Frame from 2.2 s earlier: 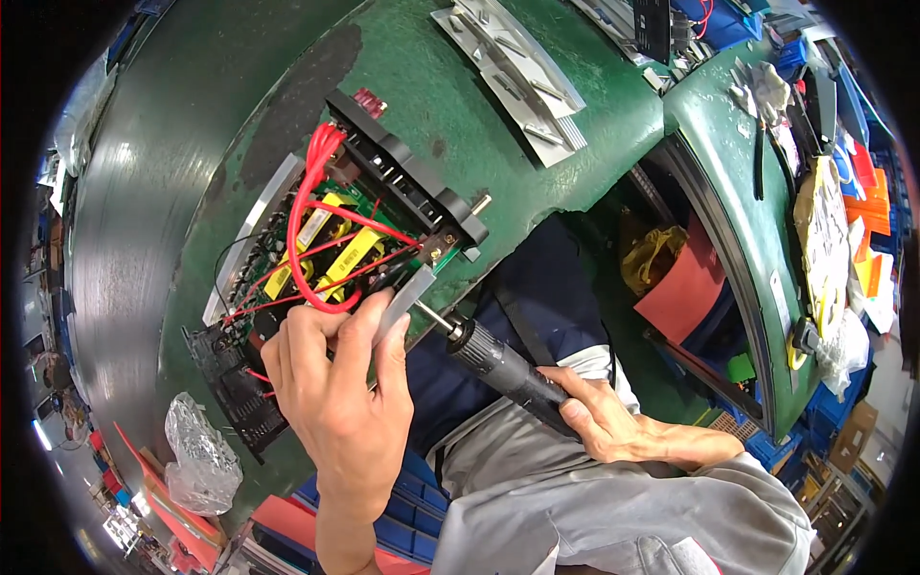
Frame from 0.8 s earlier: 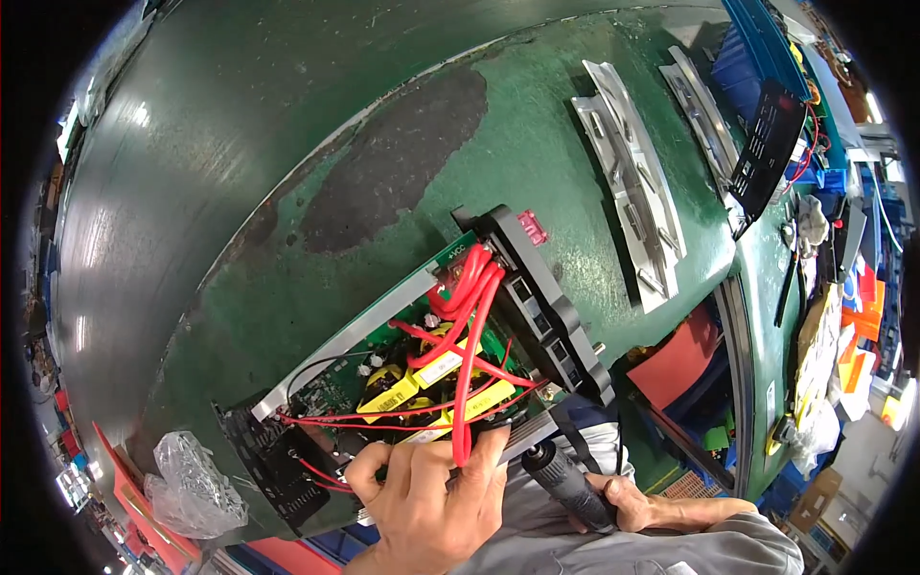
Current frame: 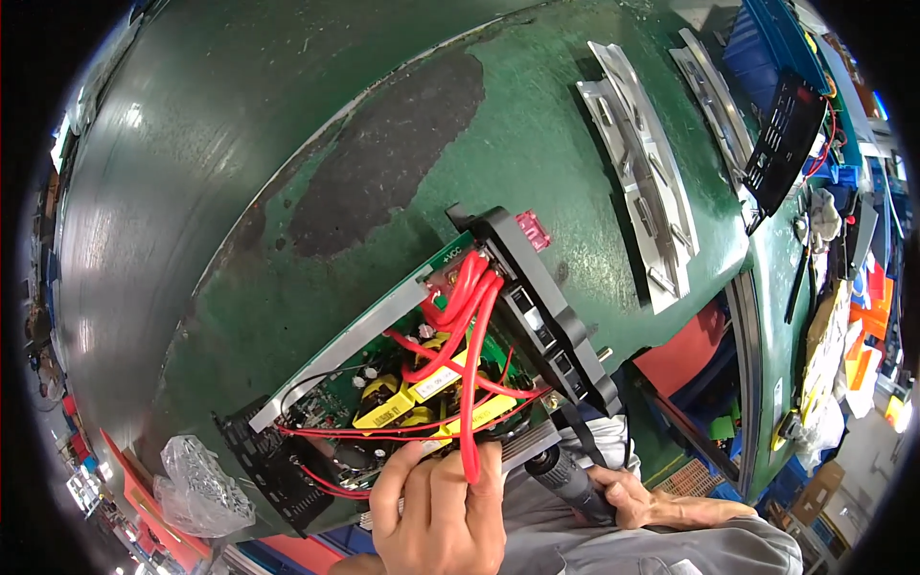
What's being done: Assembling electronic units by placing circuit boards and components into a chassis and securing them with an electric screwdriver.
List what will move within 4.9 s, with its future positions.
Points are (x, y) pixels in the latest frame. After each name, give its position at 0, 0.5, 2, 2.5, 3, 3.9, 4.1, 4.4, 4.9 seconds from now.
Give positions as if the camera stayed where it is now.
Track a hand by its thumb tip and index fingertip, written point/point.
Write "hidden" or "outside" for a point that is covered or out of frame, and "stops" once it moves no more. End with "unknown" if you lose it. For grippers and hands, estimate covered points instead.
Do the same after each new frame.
open inverter circuit board assembly: (417, 395) (407, 372) (400, 367) (399, 364) (398, 359) (394, 370) (401, 366) (397, 373) (412, 374)
black electric screwdriver: (572, 487) (576, 473) (510, 473) (514, 478) (512, 481) (522, 480) (540, 482) (566, 473) (550, 490)
left hand: (490, 459)/(476, 445) (479, 449)/(479, 422) (408, 477)/(396, 456) (410, 469)/(406, 452) (412, 468)/(399, 449) (419, 478)/(422, 455) (427, 481)/(429, 458) (405, 503)/(386, 494) (402, 509)/(394, 491)
right hand: (609, 493)/(563, 486) (613, 454)/(538, 503) (556, 497)/(528, 465) (554, 502)/(531, 470) (551, 508)/(530, 473) (556, 497)/(517, 479) (562, 471)/(512, 508) (591, 484)/(561, 464) (577, 503)/(547, 473)

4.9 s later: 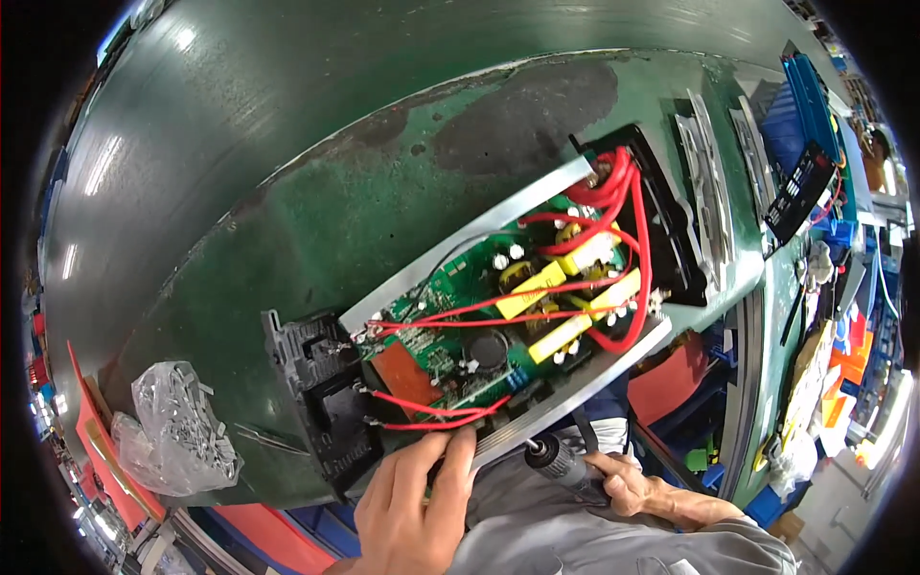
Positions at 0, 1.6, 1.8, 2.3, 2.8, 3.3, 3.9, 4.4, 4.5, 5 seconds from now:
open inverter circuit board assembly: (506, 313) (511, 286) (514, 299) (514, 302) (518, 296) (515, 302) (517, 283) (519, 281) (519, 280) (532, 288)
black electric screwdriver: (572, 473) (546, 476) (546, 483) (547, 486) (586, 468) (593, 456) (570, 461) (564, 449) (561, 448) (574, 444)
left hand: (460, 465)/(465, 439) (468, 447)/(470, 423) (469, 454)/(473, 427) (468, 455)/(473, 429) (492, 414)/(494, 397) (497, 417)/(499, 402) (485, 391)/(478, 390) (490, 393)/(474, 392) (492, 391)/(473, 391) (501, 413)/(512, 389)
right hand: (603, 483)/(565, 459) (572, 493)/(541, 466) (591, 493)/(540, 478) (576, 481)/(530, 495) (607, 480)/(578, 454) (617, 469)/(578, 455) (590, 479)/(563, 455) (588, 471)/(558, 445) (586, 470)/(556, 444) (572, 492)/(564, 451)

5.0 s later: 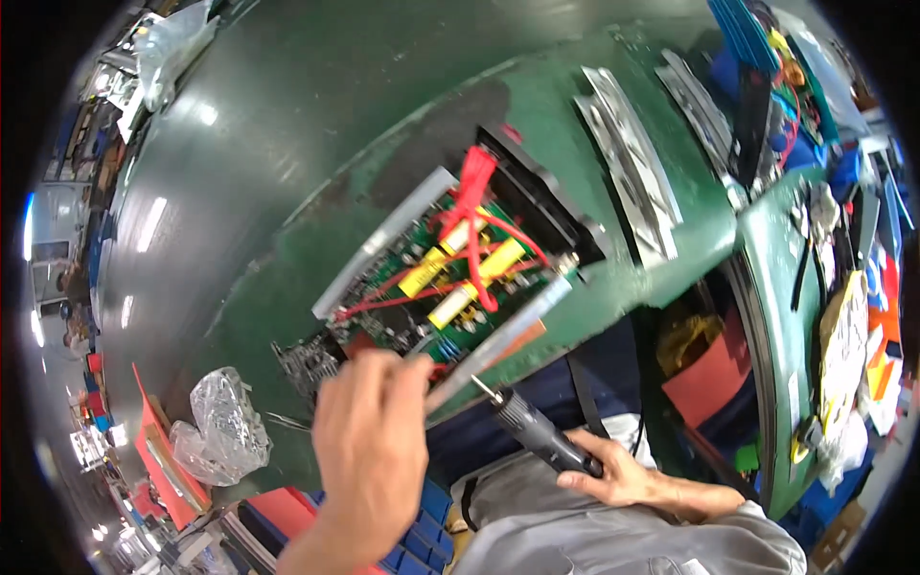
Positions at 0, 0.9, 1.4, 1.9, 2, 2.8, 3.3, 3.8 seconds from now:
open inverter circuit board assembly: (431, 287) (426, 304) (427, 301) (434, 311) (435, 313) (441, 317) (450, 298) (394, 290)
black electric screwdriver: (543, 436) (548, 450) (543, 443) (544, 451) (545, 454) (677, 331) (541, 166) (541, 166)
left hand: (420, 392)/(419, 369) (443, 399)/(444, 370) (448, 400)/(447, 370) (448, 404)/(448, 372) (450, 408)/(452, 373) (418, 437)/(403, 418) (422, 435)/(401, 417) (382, 404)/(357, 398)
right hand: (551, 487)/(549, 447) (600, 455)/(560, 470) (554, 494)/(562, 453) (585, 461)/(553, 448) (584, 464)/(552, 452) (703, 391)/(673, 348) (665, 265)/(663, 194) (527, 306)/(503, 293)

